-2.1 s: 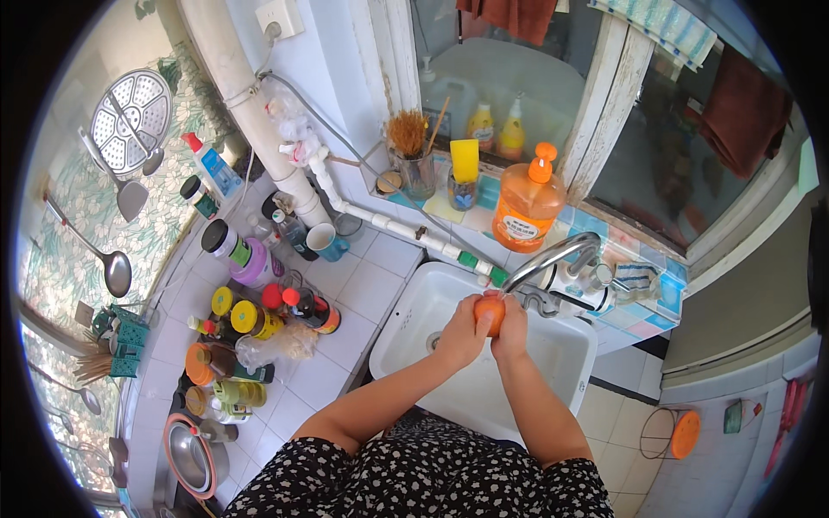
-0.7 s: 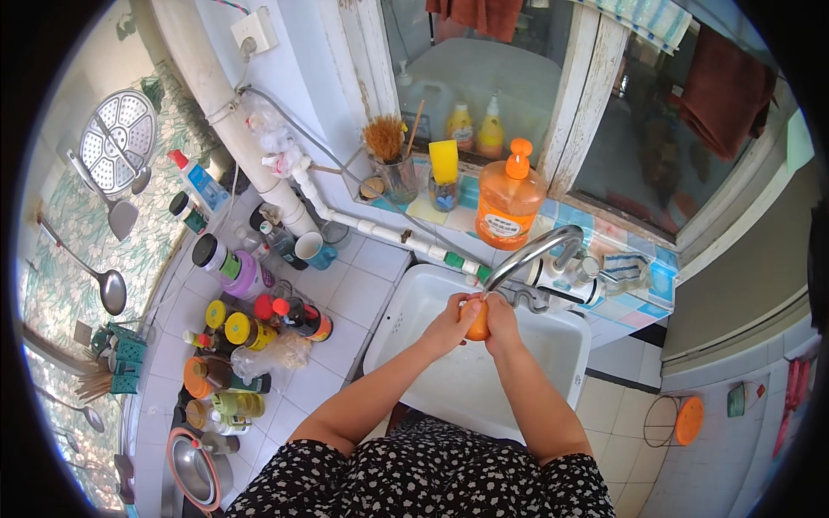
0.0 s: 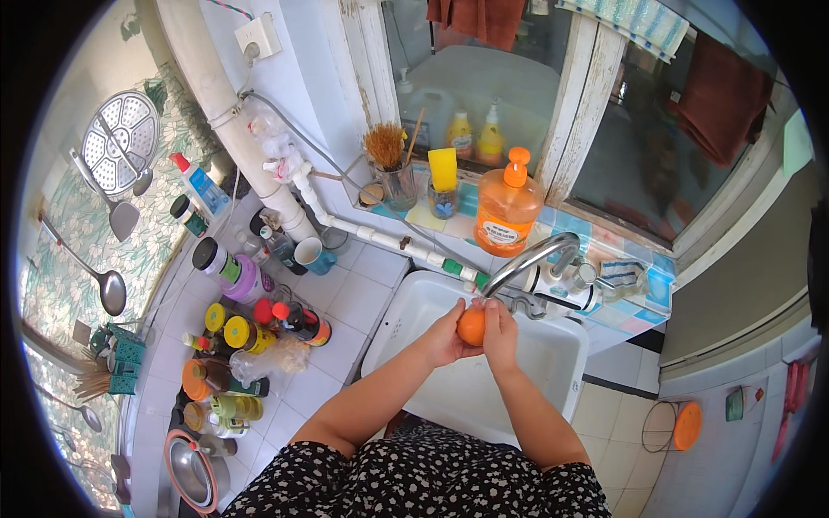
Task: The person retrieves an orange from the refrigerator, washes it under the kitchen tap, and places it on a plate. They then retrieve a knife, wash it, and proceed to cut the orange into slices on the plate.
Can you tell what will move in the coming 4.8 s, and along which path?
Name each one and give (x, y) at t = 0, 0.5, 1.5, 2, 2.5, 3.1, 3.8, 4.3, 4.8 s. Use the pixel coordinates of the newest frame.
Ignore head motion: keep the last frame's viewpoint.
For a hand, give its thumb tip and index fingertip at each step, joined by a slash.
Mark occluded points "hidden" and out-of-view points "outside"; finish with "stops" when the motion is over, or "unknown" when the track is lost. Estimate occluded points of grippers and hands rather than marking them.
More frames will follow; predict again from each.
orange fruit: (473, 326) (466, 325) (445, 336) (459, 344) (507, 368) outside outside outside outside
left hand: (462, 300)/(487, 311) (459, 299)/(473, 303) (433, 314)/(453, 325) (455, 320)/(467, 343) (509, 382)/(516, 354) outside outside outside outside
right hand: (493, 301)/(480, 308) (477, 302)/(473, 301) (593, 287)/(597, 285) (568, 337)/(584, 326) (556, 444)/(560, 435) outside outside outside outside

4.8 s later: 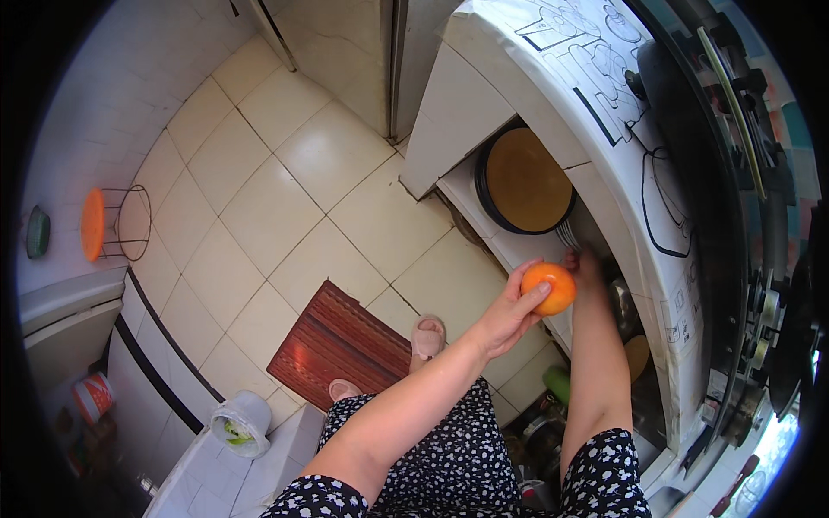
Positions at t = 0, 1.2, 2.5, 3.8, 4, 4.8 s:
orange fruit: (547, 289) (510, 363) hidden outside outside hidden
white plate: hidden (531, 323) hidden outside outside hidden
right hand: (585, 239)/(566, 245) (632, 443)/(577, 427) unknown

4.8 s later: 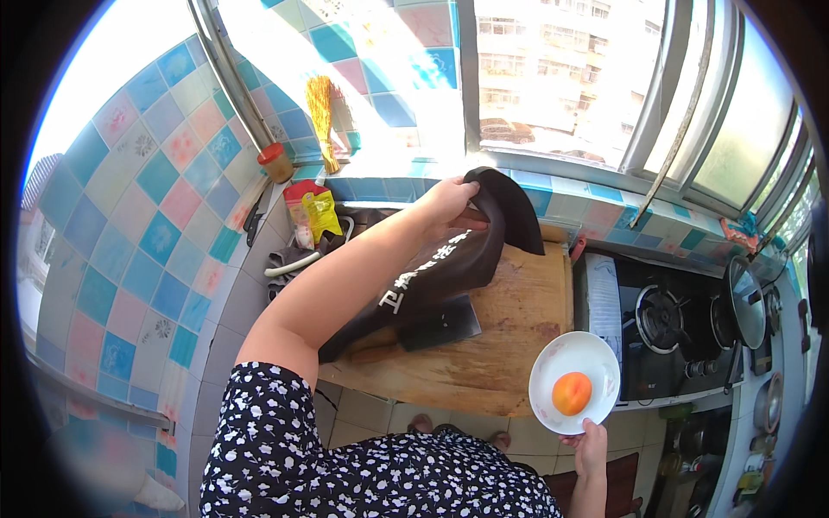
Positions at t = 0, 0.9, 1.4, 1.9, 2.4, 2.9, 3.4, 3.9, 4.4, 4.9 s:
orange fruit: (571, 392) (597, 407) (495, 315) (479, 308) (479, 308) (462, 304) (526, 383) outside hidden hidden
white plate: (574, 382) (600, 395) (494, 310) (475, 310) (475, 310) (459, 305) (522, 392) outside outside hidden
dark apron with white lettering: (447, 265) (483, 308) (483, 308) (474, 310) stops
left hand: (476, 184)/(487, 193) (555, 376)/(547, 350) (463, 328)/(460, 310) (390, 278)/(380, 258) (363, 251)/(355, 251) (426, 293)/(418, 289) (482, 377)/(488, 369) outside outside unknown
right hand: (589, 417)/(573, 416) (620, 427)/(605, 426) (580, 363)/(581, 356) (543, 323)/(578, 300) (591, 338)/(609, 315) (523, 378)/(534, 356) (522, 455)/(539, 438) outside unknown

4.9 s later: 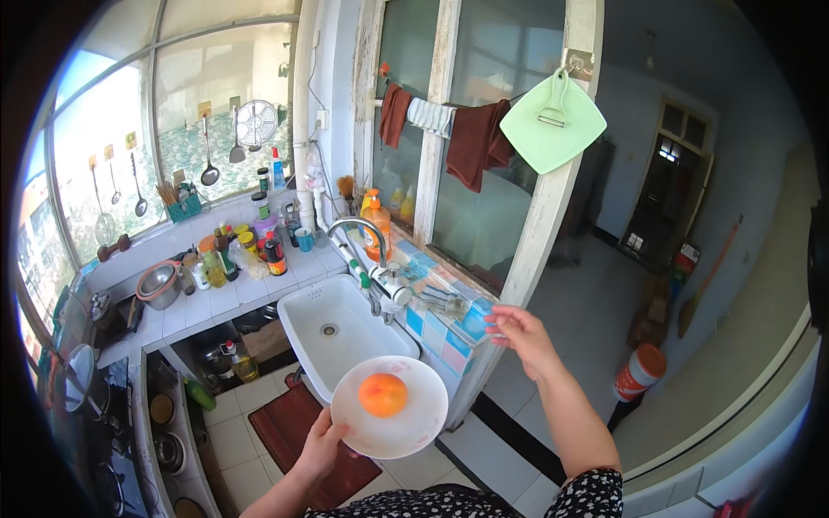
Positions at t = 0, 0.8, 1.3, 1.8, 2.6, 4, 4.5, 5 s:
orange fruit: (383, 395) (325, 407) outside hidden hidden hidden hidden hidden
white plate: (389, 407) (337, 415) outside hidden hidden hidden hidden hidden
black-handled knife: hidden hidden hidden hidden hidden outside (339, 491) (272, 357)
left hand: (346, 426)/(349, 406) (317, 458)/(289, 439) unknown
right hand: (499, 319)/(492, 309) (356, 371)/(341, 369) outside unknown

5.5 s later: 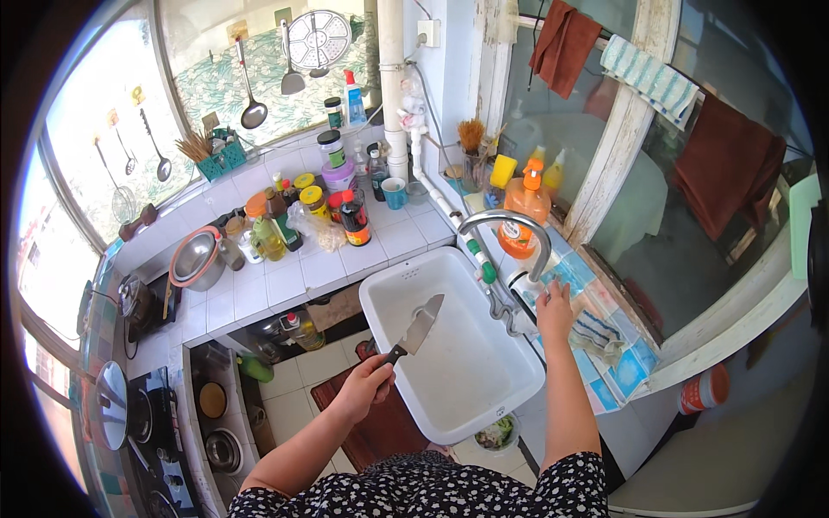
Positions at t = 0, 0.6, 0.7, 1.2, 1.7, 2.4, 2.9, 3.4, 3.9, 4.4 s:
black-handled knife: (411, 334) (432, 279) (428, 275) (417, 275) (434, 315) (640, 330) (659, 297) (752, 216) (801, 178) (799, 204)
pale green cutting board: (803, 227) (803, 227) (803, 227) (803, 227) (803, 227) (798, 197) (808, 200) hidden hidden hidden
chrome tap handle: (545, 282) (554, 290) (555, 290) (564, 300) (553, 291) stops
left hand: (390, 366)/(397, 361) (410, 304)/(418, 304) (407, 301)/(415, 301) (396, 299)/(400, 288) (427, 317)/(442, 303) (647, 270)/(641, 273) (675, 245)/(670, 247) (787, 166)/(781, 167) unknown
right hand: (541, 294)/(554, 281) (559, 309)/(552, 283) (558, 310)/(554, 284) (557, 313)/(565, 290) (637, 291)/(640, 282) unknown

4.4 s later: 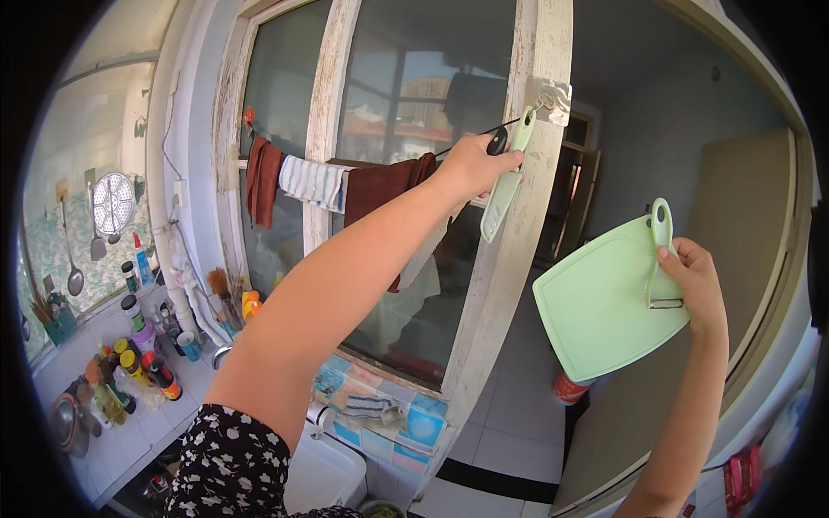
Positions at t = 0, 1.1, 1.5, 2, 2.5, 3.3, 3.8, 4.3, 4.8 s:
black-handled knife: (456, 201) (326, 241) (338, 251) (338, 281) (406, 392) outside hidden hidden hidden
pale green knife with sheath: (508, 175) (368, 200) (377, 214) (380, 244) (419, 400) hidden hidden hidden hidden
pale green cutting board: (611, 298) (500, 176) (507, 189) (515, 192) (515, 192) (515, 192) hidden hidden hidden
pale green peeler: (663, 254) (555, 130) (564, 126) (537, 158) (526, 169) (526, 169) hidden hidden hidden
left hand: (523, 154)/(512, 158) (379, 174)/(380, 177) (389, 189)/(392, 193) (396, 221)/(398, 226) (429, 408)/(421, 399) outside unknown
right hand: (659, 246)/(657, 257) (548, 125)/(547, 140) (562, 114)/(558, 125) (531, 145)/(536, 166) (447, 382)/(453, 358) unknown

